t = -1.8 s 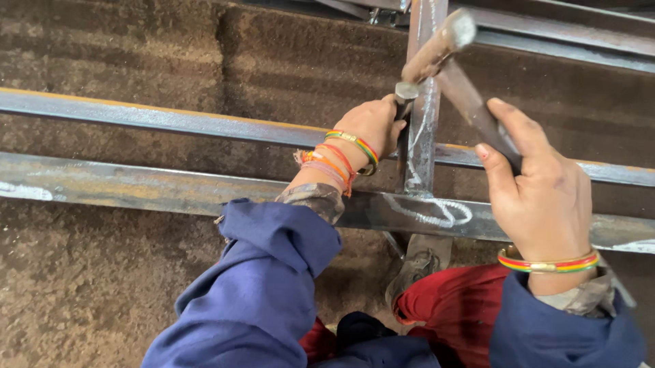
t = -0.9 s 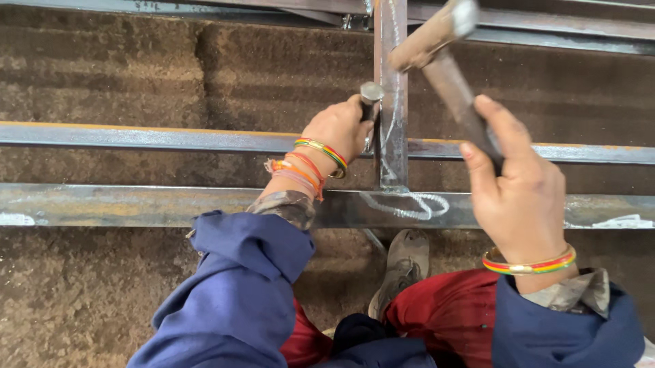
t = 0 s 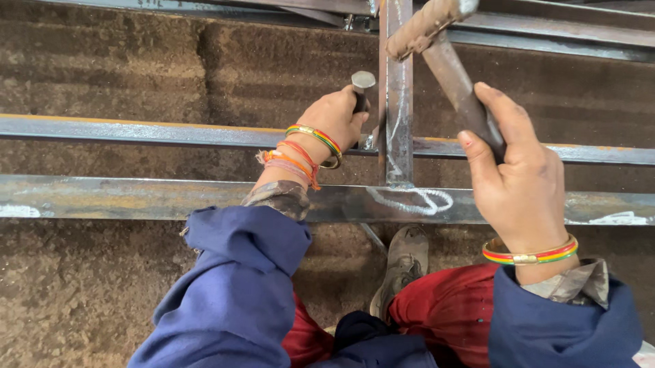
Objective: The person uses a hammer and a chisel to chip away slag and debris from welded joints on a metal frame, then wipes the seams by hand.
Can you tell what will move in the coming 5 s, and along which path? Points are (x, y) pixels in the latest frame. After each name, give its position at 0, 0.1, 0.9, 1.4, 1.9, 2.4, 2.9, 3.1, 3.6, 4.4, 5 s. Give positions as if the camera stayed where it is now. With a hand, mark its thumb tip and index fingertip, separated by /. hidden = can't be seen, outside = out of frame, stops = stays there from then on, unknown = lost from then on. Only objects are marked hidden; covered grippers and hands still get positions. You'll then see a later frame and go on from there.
metal-handled hammer: (466, 102) (473, 98) (495, 91) (457, 95) (411, 109) (449, 95) (456, 91) (452, 98) (469, 90) (445, 103) (456, 99)
steel chisel with hexagonal head: (360, 102) (365, 112) (357, 109) (339, 101) (344, 105) (341, 107) (360, 106) (359, 111) (366, 105) stops
left hand: (366, 117)/(357, 107) (364, 121)/(356, 109) (358, 121)/(349, 110) (346, 110)/(343, 102) (348, 115)/(343, 106) (345, 119)/(338, 109) (364, 117)/(361, 106) (362, 123)/(358, 112) (371, 114)/(364, 101) (374, 120)/(367, 110) (369, 120)/(364, 108)
right hand: (462, 135)/(484, 91) (467, 130)/(492, 84) (476, 120)/(510, 79) (455, 129)/(475, 85) (422, 144)/(428, 102) (438, 124)/(460, 84) (448, 120)/(470, 75) (442, 127)/(463, 89) (464, 124)/(488, 81) (452, 142)/(463, 99) (457, 135)/(474, 89)

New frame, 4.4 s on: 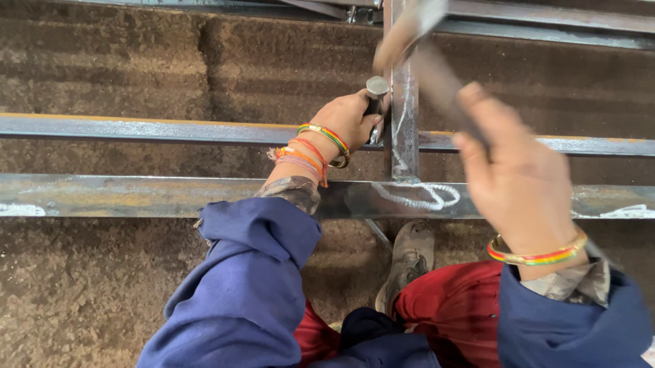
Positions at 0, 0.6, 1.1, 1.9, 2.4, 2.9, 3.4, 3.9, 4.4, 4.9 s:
metal-handled hammer: (450, 97) (462, 93) (473, 88) (488, 83) (440, 86) (466, 87) (521, 70) (487, 75) (506, 67) (463, 85)
steel chisel with hexagonal head: (375, 108) (370, 105) (367, 102) (370, 101) (376, 104) (371, 98) (380, 92) (381, 97) stops
left hand: (377, 117)/(369, 106) (372, 116)/(366, 105) (372, 112)/(366, 99) (372, 110)/(365, 97) (379, 116)/(374, 101) (377, 108)/(367, 90) (382, 105)/(370, 83) (382, 113)/(372, 96) stops
right hand: (459, 138)/(469, 93) (464, 131)/(481, 83) (477, 128)/(496, 86) (482, 120)/(507, 72) (445, 120)/(454, 71) (469, 125)/(486, 77) (505, 108)/(548, 59) (473, 124)/(498, 81) (496, 110)/(531, 65) (470, 128)/(489, 82)

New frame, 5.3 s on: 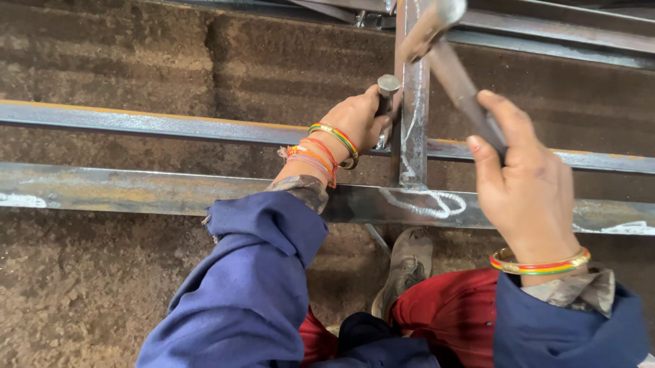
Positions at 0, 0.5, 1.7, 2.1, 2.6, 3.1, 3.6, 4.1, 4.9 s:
metal-handled hammer: (466, 100) (457, 109) (527, 104) (499, 145) (509, 149) (503, 144) (501, 144) (501, 145) (489, 136)
steel chisel with hexagonal head: (386, 106) (385, 109) (289, 57) (273, 89) (339, 98) (365, 120) (362, 121) (363, 122) (343, 109)
left hand: (385, 118)/(375, 99) (387, 120)/(381, 103) (298, 62)/(288, 47) (279, 89)/(272, 77) (346, 107)/(343, 97) (370, 124)/(369, 107) (369, 124)/(364, 104) (370, 126)/(365, 108) (349, 111)/(344, 95)
right hand: (472, 138)/(489, 94) (471, 149)/(480, 107) (515, 108)/(539, 87) (495, 101)/(484, 104) (494, 115)/(474, 115) (503, 136)/(507, 142) (505, 136)/(478, 137) (504, 138)/(478, 139) (506, 143)/(480, 145)

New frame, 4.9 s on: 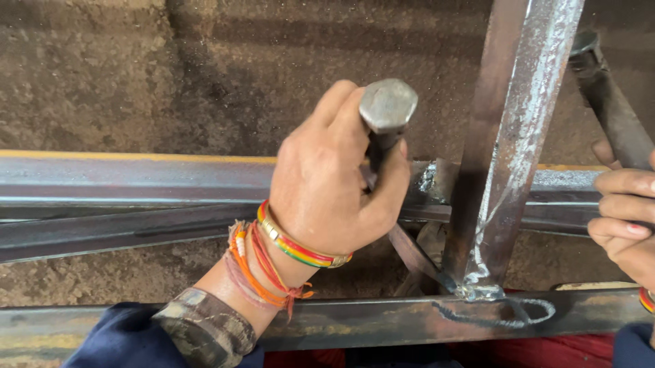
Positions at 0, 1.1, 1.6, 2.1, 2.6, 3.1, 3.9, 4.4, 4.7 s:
metal-handled hammer: (626, 138) (568, 88) (564, 95) (562, 97) (563, 112) (567, 124) (586, 144) (587, 159) (589, 163)
steel chisel with hexagonal head: (384, 143) (243, 109) (330, 153) (313, 144) (295, 139) (318, 147) (371, 160) (253, 157) (278, 167)
left hand: (395, 146)/(388, 114) (252, 128)/(224, 109) (314, 177)/(307, 163) (322, 154)/(306, 136) (307, 147)/(300, 122) (320, 162)/(307, 131) (376, 176)/(365, 143) (243, 148)/(211, 128) (274, 145)/(238, 142)
right hand: (654, 156)/(602, 154) (569, 160)/(543, 163) (548, 155)/(528, 152) (538, 156)/(522, 144) (549, 160)/(515, 170) (569, 171)/(564, 205) (605, 169)/(563, 166) (604, 176)/(564, 167) (605, 175)/(563, 165)

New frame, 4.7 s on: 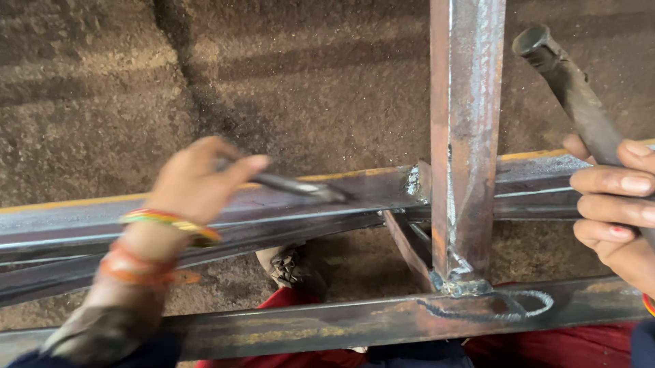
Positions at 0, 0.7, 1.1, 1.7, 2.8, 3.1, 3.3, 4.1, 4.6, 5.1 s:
metal-handled hammer: (604, 143) (615, 169) (623, 164) (626, 160) (625, 155) (626, 158) (634, 156) (643, 150) outside outside
steel chisel with hexagonal head: (276, 182) (345, 182) (362, 195) (335, 198) (307, 191) (291, 189) (356, 175) (420, 184) (403, 182) (378, 176)
left hand: (268, 162)/(239, 163) (332, 189)/(295, 177) (346, 202)/(306, 193) (327, 212)/(292, 203) (300, 209)/(272, 186) (282, 201)/(252, 181) (333, 190)/(306, 167) (428, 193)/(397, 164) (429, 186)/(393, 161) (413, 189)/(364, 160)
right hand: (625, 155)/(574, 148) (622, 150)/(571, 145) (628, 144)/(577, 141) (628, 144)/(576, 142) (633, 139)/(577, 136) (636, 142)/(581, 139) (641, 145)/(585, 137) (649, 135)/(613, 150) outside/(604, 151) outside/(642, 184)

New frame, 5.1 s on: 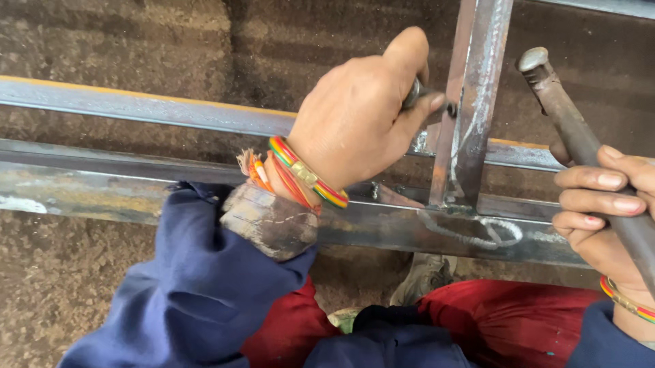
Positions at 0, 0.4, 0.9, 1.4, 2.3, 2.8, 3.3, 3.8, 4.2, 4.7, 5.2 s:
metal-handled hammer: (599, 174) (616, 196) (586, 233) (583, 229) (456, 289) (425, 269) (446, 238) stops
steel chisel with hexagonal head: (420, 97) (434, 128) (391, 158) (303, 243) (175, 234) (257, 267) (372, 280) (486, 266) (458, 254) (505, 228) (479, 179)
left hand: (440, 110)/(415, 81) (438, 128)/(418, 105) (379, 160)/(354, 147) (289, 244)/(266, 243) (139, 249)/(135, 245) (216, 270)/(212, 272) (362, 298)/(354, 294) (396, 351)/(385, 322) (398, 358)/(393, 335) (441, 247)/(418, 213) (435, 174)/(445, 153)
right hand: (607, 150)/(578, 156) (633, 156)/(588, 154) outside/(638, 189) outside (432, 317)/(426, 308) (411, 282)/(405, 269) (363, 266)/(344, 256) (476, 276)/(458, 268) (450, 267)/(431, 263) (500, 262)/(521, 233) (454, 186)/(477, 159)

